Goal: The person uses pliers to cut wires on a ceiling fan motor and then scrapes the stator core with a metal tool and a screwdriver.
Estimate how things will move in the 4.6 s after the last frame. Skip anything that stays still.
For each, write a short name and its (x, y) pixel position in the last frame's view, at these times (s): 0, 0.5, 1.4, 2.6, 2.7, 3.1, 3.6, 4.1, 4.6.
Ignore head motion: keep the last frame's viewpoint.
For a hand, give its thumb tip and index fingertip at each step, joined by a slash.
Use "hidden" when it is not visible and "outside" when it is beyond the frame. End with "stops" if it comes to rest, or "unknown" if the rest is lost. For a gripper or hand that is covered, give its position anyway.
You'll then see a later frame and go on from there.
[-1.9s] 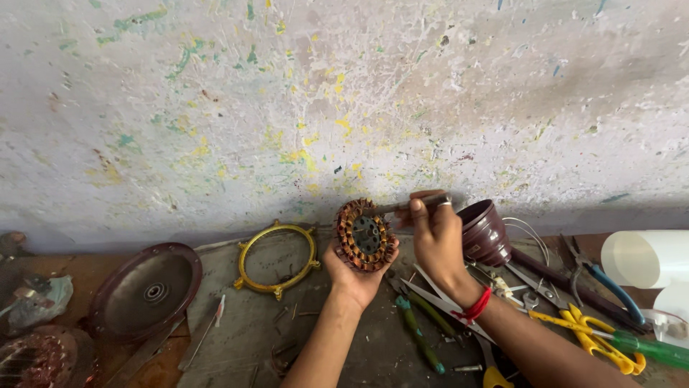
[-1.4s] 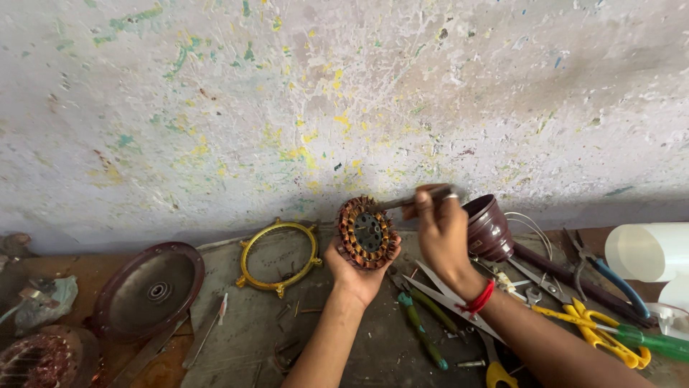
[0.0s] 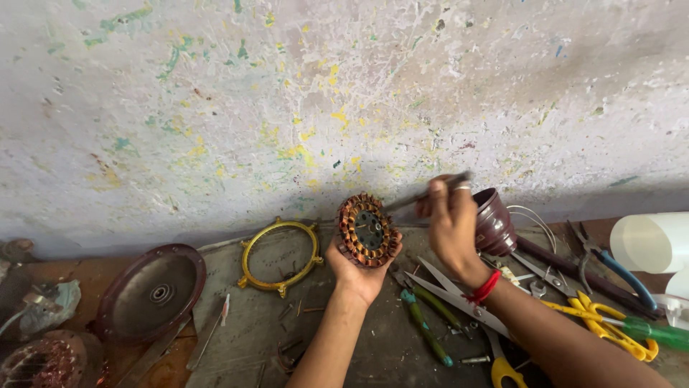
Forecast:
steel rod tool: (426, 193) (427, 199) (424, 205) (432, 219) (433, 217) (432, 218) (433, 221) (418, 203) (407, 211)
right hand: (438, 182)/(428, 192) (435, 190)/(429, 195) (441, 192)/(432, 197) (444, 210)/(434, 214) (444, 208)/(433, 212) (448, 205)/(436, 210) (436, 209)/(429, 214) (417, 193)/(416, 198) (409, 200)/(406, 205)

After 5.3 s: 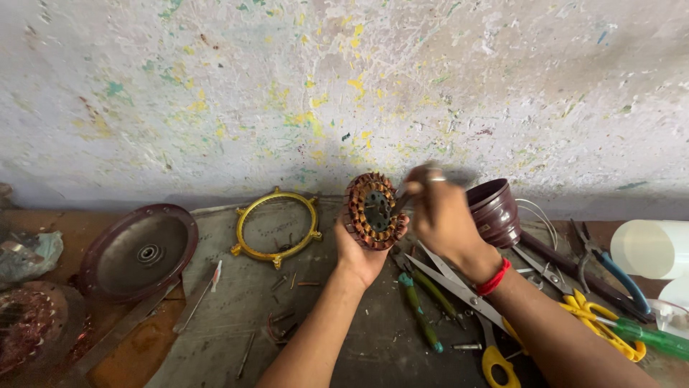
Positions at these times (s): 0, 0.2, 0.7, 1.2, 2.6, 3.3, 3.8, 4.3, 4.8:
steel rod tool: (411, 193) (415, 188) (415, 194) (409, 193) (418, 204) (426, 203) (427, 193) (416, 193) (413, 191)
right hand: (418, 178)/(416, 183) (413, 187)/(409, 188) (411, 189)/(410, 188) (414, 190)/(413, 189) (416, 204)/(416, 197) (420, 199)/(420, 192) (423, 191)/(422, 188) (415, 195)/(416, 188) (417, 190)/(415, 186)

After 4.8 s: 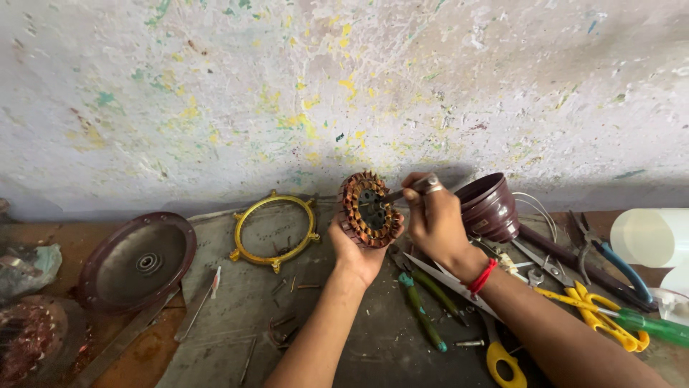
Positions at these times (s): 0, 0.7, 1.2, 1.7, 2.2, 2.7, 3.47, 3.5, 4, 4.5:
copper-wound fan stator: (369, 209) (369, 211) (369, 211) (368, 208) (367, 211) (336, 193) stops
steel rod tool: (410, 190) (426, 185) (403, 190) (395, 291) (376, 337) stops
green-handled pliers: (421, 291) (421, 291) (421, 291) (421, 291) (421, 291) (420, 290) (419, 289) (419, 289) (399, 285) (403, 270)
left hand: (343, 203)/(375, 191) (342, 203)/(377, 193) (344, 204)/(375, 190) (346, 200)/(380, 194) (336, 203)/(371, 190) (291, 185)/(344, 164) (296, 186)/(333, 167) (298, 187)/(334, 169) (294, 189)/(336, 169) (291, 189)/(335, 167)
right hand: (414, 189)/(411, 185) (423, 183)/(423, 180) (419, 184)/(416, 184) (394, 283)/(394, 282) (421, 259)/(416, 263) (412, 313)/(435, 278) (414, 310)/(422, 278) (419, 316)/(427, 281) (410, 315)/(422, 288) (421, 278)/(423, 276)

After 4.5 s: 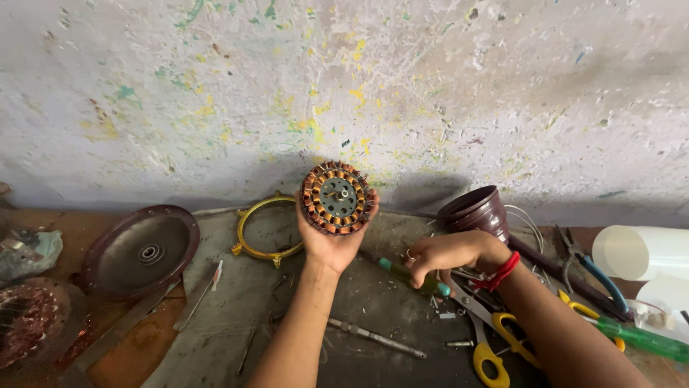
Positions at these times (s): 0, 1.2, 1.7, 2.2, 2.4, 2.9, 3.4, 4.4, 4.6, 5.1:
copper-wound fan stator: (336, 197) (344, 202) (344, 202) (344, 201) (342, 200) (336, 196) (333, 193) (328, 191) (332, 186) (333, 181)
green-handled pliers: (401, 272) (401, 268) (398, 271) (396, 273) (390, 275) (385, 274) (385, 277) (382, 264) stops
left hand: (298, 189)/(340, 171) (303, 190)/(353, 178) (298, 191)/(349, 178) (303, 189)/(356, 178) (298, 189)/(353, 175) (291, 188)/(344, 170) (283, 188)/(339, 164) (283, 190)/(326, 166) (285, 184)/(327, 165) (287, 175)/(326, 156)
right hand: (416, 282)/(417, 280) (421, 301)/(390, 282) (419, 303)/(390, 284) (406, 300)/(395, 300) (374, 301)/(392, 306) (368, 312)/(380, 303) (357, 314)/(381, 318) (374, 288)/(376, 294) (366, 283)/(372, 291) (362, 295)/(376, 291)

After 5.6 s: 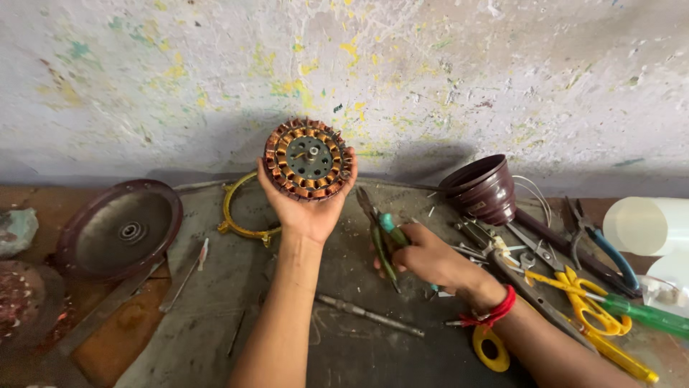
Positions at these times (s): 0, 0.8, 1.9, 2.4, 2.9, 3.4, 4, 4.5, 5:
copper-wound fan stator: (308, 160) (328, 163) (340, 170) (348, 173) (349, 173) (327, 169) (323, 166) (321, 166) (316, 165)
green-handled pliers: (386, 235) (387, 244) (392, 245) (404, 247) (398, 248) (384, 238) (383, 232) (380, 236) (383, 226)
left hand: (260, 162)/(307, 138) (279, 157)/(329, 138) (292, 160)/(350, 146) (305, 158)/(362, 148) (305, 161)/(359, 149) (281, 164)/(329, 142) (277, 168)/(322, 140) (273, 170)/(321, 140) (272, 171)/(315, 141)
right hand: (398, 258)/(380, 254) (390, 255)/(385, 265) (393, 275)/(398, 269) (411, 263)/(397, 262) (400, 269)/(397, 274) (396, 270)/(388, 266) (375, 279)/(401, 281) (367, 280)/(399, 279) (386, 247)/(391, 253)

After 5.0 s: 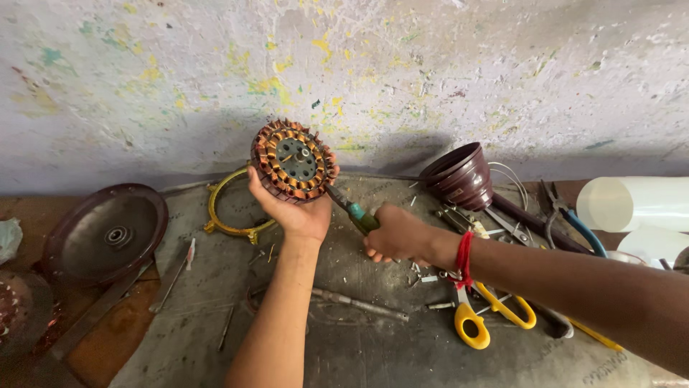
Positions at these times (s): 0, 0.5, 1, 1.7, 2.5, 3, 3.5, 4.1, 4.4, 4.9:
copper-wound fan stator: (292, 162) (294, 162) (288, 161) (294, 160) (295, 160) (298, 163) (306, 164) (307, 165) (305, 165) (311, 168)
green-handled pliers: (362, 218) (359, 228) (363, 216) (361, 227) (358, 236) (358, 229) (362, 228) (363, 232) (360, 233) (370, 233)
left hand: (249, 170)/(290, 139) (240, 171)/(292, 135) (240, 165)/(292, 135) (244, 160)/(293, 133) (241, 160)/(296, 135) (248, 164)/(302, 141) (258, 160)/(308, 141) (261, 160)/(313, 143) (259, 159)/(312, 142) (263, 161)/(323, 144)
right hand: (365, 237)/(371, 243) (336, 265)/(372, 263) (379, 242)/(381, 246) (372, 245)/(359, 248) (380, 260)/(353, 231) (380, 258)/(355, 240) (373, 253)/(355, 241) (373, 252)/(366, 256) (374, 254)/(367, 256) (392, 255)/(374, 248)

